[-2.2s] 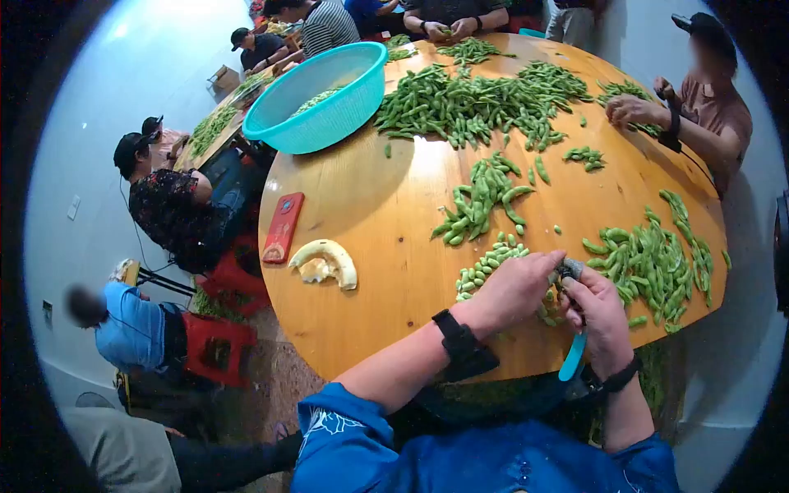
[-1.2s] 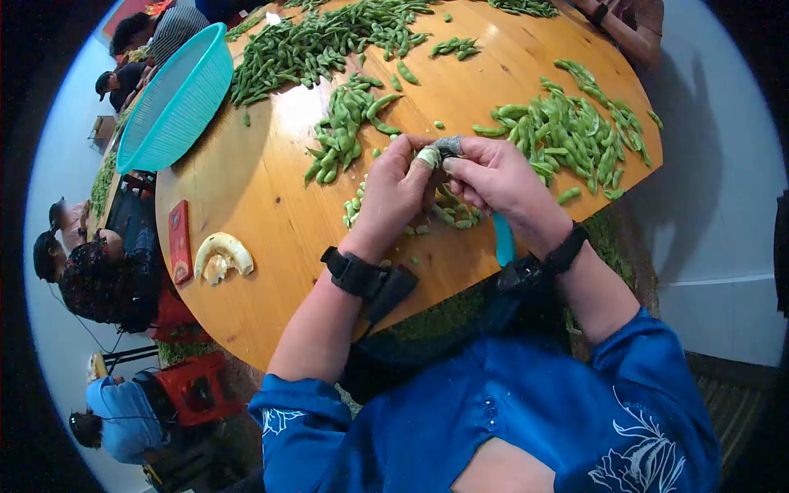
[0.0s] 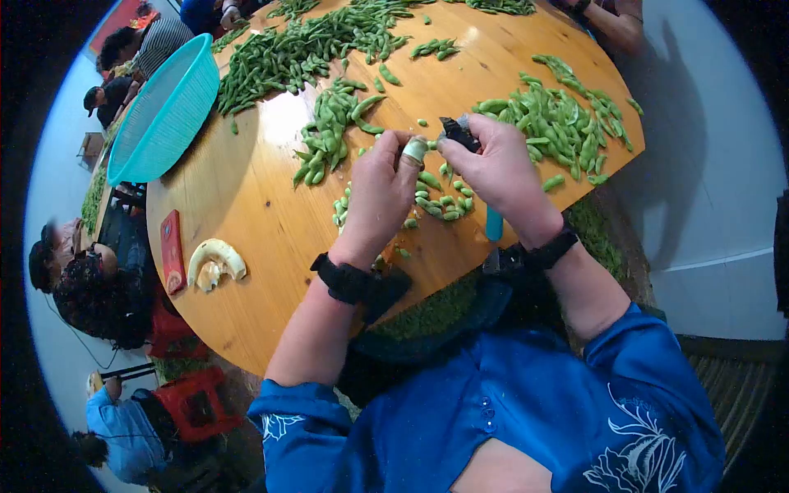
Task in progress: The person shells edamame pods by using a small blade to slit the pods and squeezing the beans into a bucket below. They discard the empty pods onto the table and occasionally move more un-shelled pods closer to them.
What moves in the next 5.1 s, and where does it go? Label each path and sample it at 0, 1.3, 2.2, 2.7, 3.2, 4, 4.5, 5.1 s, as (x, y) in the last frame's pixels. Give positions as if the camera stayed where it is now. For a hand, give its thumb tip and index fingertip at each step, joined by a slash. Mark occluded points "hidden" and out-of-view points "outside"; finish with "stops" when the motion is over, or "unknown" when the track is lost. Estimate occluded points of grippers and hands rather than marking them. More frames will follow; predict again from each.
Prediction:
small blade with turquoise handle: (494, 217) (535, 228) (504, 236) (485, 237) (490, 222) (507, 235) (503, 239) (508, 234)
green edamame pod: hidden (424, 170) (440, 150) (434, 148) (425, 148) (439, 148) (435, 156) (445, 147)
left hand: (419, 144)/(418, 149) (412, 178)/(416, 165) (430, 173)/(436, 144) (422, 169)/(428, 140) (410, 150)/(424, 139) (438, 158)/(444, 155) (427, 165)/(438, 156) (427, 157)/(435, 154)
right hand: (445, 143)/(457, 149) (489, 164)/(473, 153) (454, 169)/(442, 171) (447, 166)/(437, 169) (447, 157)/(439, 162) (466, 161)/(446, 149) (465, 169)/(447, 163) (471, 158)/(457, 155)

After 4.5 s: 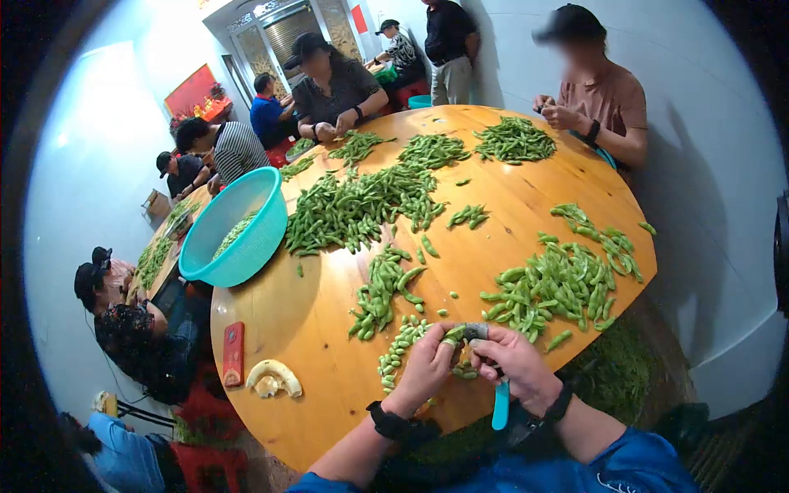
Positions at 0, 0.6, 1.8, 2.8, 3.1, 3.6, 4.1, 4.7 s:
small blade with turquoise handle: (502, 396) (506, 392) (522, 403) (522, 403) (501, 346) (491, 357) (529, 309) (543, 385)
green edamame pod: (455, 333) (463, 326) (478, 355) (474, 362) (469, 347) (473, 351) hidden hidden
green edamame pod: hidden hidden hidden hidden hidden hidden (446, 350) (469, 326)
left hand: (449, 339)/(459, 330) (449, 334)/(456, 330) (473, 353)/(477, 349) (465, 352)/(472, 359) (460, 345)/(469, 340) (469, 353)/(478, 340) (436, 348)/(444, 339) (464, 346)/(466, 319)
right hand: (476, 344)/(463, 339) (481, 336)/(471, 332) (479, 364)/(474, 355) (478, 363)/(478, 373) (478, 356)/(486, 359) (481, 358)/(490, 353) (520, 311)/(525, 300) (500, 340)/(494, 349)

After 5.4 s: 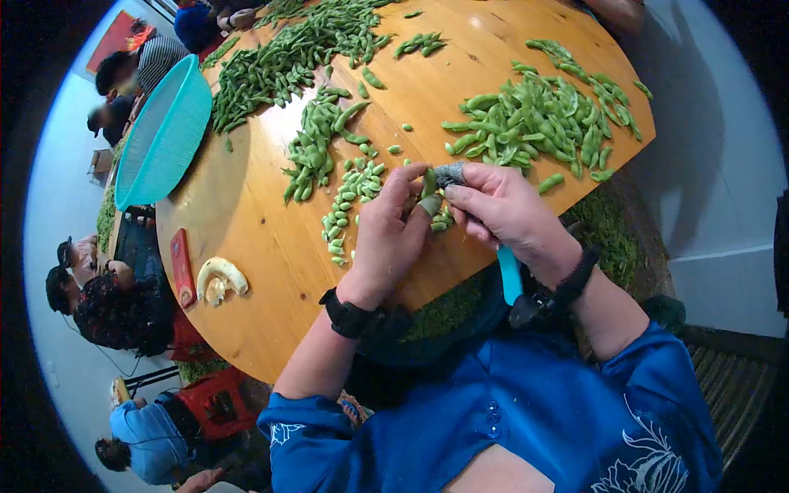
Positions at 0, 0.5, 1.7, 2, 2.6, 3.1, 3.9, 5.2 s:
small blade with turquoise handle: (507, 261) (499, 243) (509, 241) (504, 262) (493, 254) (499, 251) (486, 259) (557, 232)
green edamame pod: (429, 184) (414, 165) (414, 168) (402, 173) (407, 177) (416, 176) (406, 183) hidden
left hand: (427, 201)/(426, 167) (416, 187)/(417, 149) (397, 178)/(402, 167) (395, 177)/(407, 167) (402, 200)/(409, 158) (406, 192)/(419, 164) (396, 192)/(415, 176) (380, 133)/(390, 120)
right hand: (449, 190)/(436, 194) (443, 174)/(430, 180) (448, 170)/(434, 159) (434, 200)/(425, 200) (426, 193)/(423, 205) (438, 183)/(422, 187) (424, 192)/(406, 185) (512, 155)/(491, 146)

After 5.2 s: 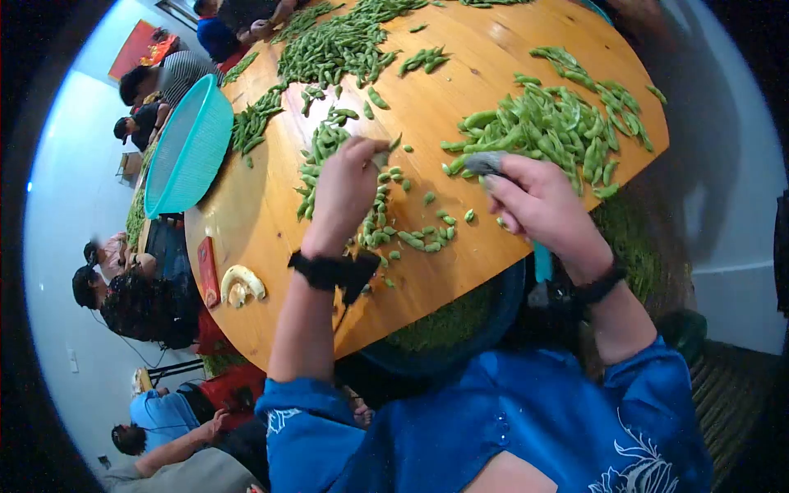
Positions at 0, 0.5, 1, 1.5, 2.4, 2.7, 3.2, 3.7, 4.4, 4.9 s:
small blade with turquoise handle: (541, 256) (485, 278) (476, 292) (476, 294) (470, 284) (478, 270) (466, 268) (441, 279) (436, 272) (440, 259)
green edamame pod: (387, 150) (409, 199) (399, 216) (400, 212) (403, 206) (396, 199) (386, 195) (376, 198) (367, 198) (367, 182)
left hand: (376, 158)/(386, 145) (403, 213)/(404, 183) (410, 231)/(410, 193) (404, 233)/(400, 189) (403, 221)/(407, 184) (387, 213)/(404, 184) (389, 211)/(405, 201) (376, 210)/(393, 215) (377, 213)/(391, 210) (367, 204)/(391, 201)
right hand: (495, 179)/(476, 170) (425, 216)/(423, 230) (420, 227)/(410, 237) (416, 231)/(414, 239) (421, 213)/(416, 227) (416, 205)/(416, 217) (400, 210)/(401, 221) (392, 209)/(385, 220) (381, 203)/(372, 211) (385, 189)/(376, 194)

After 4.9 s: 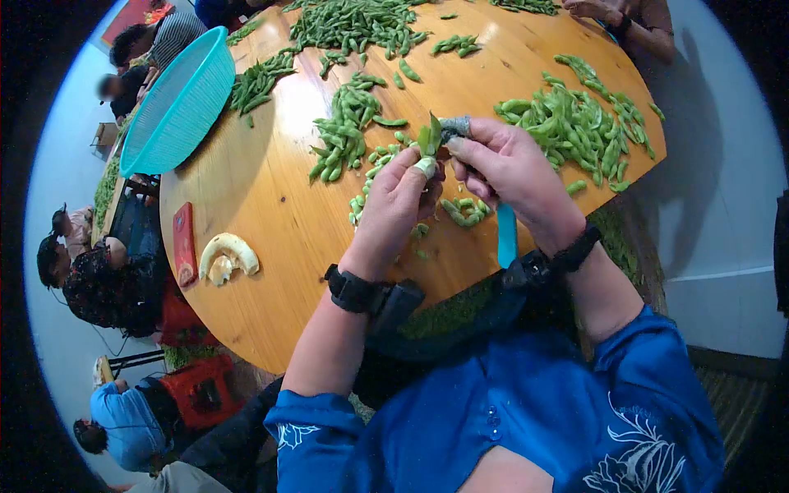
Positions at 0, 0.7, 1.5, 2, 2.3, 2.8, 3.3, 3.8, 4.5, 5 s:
small blade with turquoise handle: (505, 223) (503, 249) (519, 253) (528, 255) (526, 278) (512, 247) (585, 198) (539, 238) (528, 246) (518, 236)
green edamame pod: (429, 137) (420, 150) (415, 153) (441, 165) (443, 167) (440, 167) (538, 120) hidden hidden hidden
green edamame pod: hidden hidden hidden hidden hidden hidden hidden (467, 150) (463, 171) (455, 159)
left hand: (422, 161)/(446, 162) (419, 160)/(432, 160) (412, 157)/(424, 136) (428, 172)/(440, 150) (426, 188)/(444, 151) (436, 183)/(441, 152) (385, 118)/(390, 113) (458, 166)/(461, 141) (457, 184)/(461, 164) (447, 166)/(455, 153)
right hand: (455, 145)/(441, 149) (448, 168)/(432, 157) (443, 183)/(440, 167) (461, 175)/(445, 171) (470, 184)/(457, 178) (463, 177)/(446, 172) (563, 121)/(549, 117) (495, 168)/(483, 177) (486, 180)/(471, 182) (475, 167)/(458, 169)

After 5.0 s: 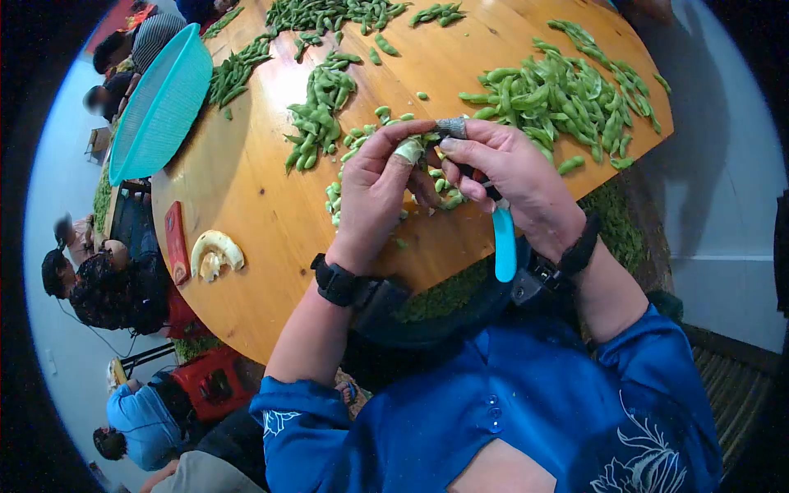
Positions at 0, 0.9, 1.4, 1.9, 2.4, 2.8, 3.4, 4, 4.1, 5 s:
small blade with turquoise handle: (502, 224) (492, 220) (493, 223) (496, 215) (489, 231) (499, 224) (492, 234) (524, 231) (543, 217) (555, 100)
green edamame pod: (428, 139) (410, 141) (415, 139) (422, 130) (410, 135) (431, 142) (424, 159) (453, 160) (472, 145) hidden
left hand: (418, 148)/(428, 132) (399, 140)/(407, 132) (399, 140)/(408, 134) (358, 130)/(363, 116) (417, 144)/(422, 121) (417, 168)/(426, 119) (408, 167)/(424, 169) (421, 176)/(450, 157) (424, 173)/(451, 159) (441, 121)/(443, 113)
right hand: (450, 147)/(431, 150) (446, 140)/(439, 147) (443, 141)/(432, 146) (453, 126)/(437, 126) (432, 153)/(417, 155) (433, 152)/(441, 150) (432, 165)/(440, 167) (470, 162)/(469, 166) (492, 142)/(490, 148) (555, 103)/(552, 94)

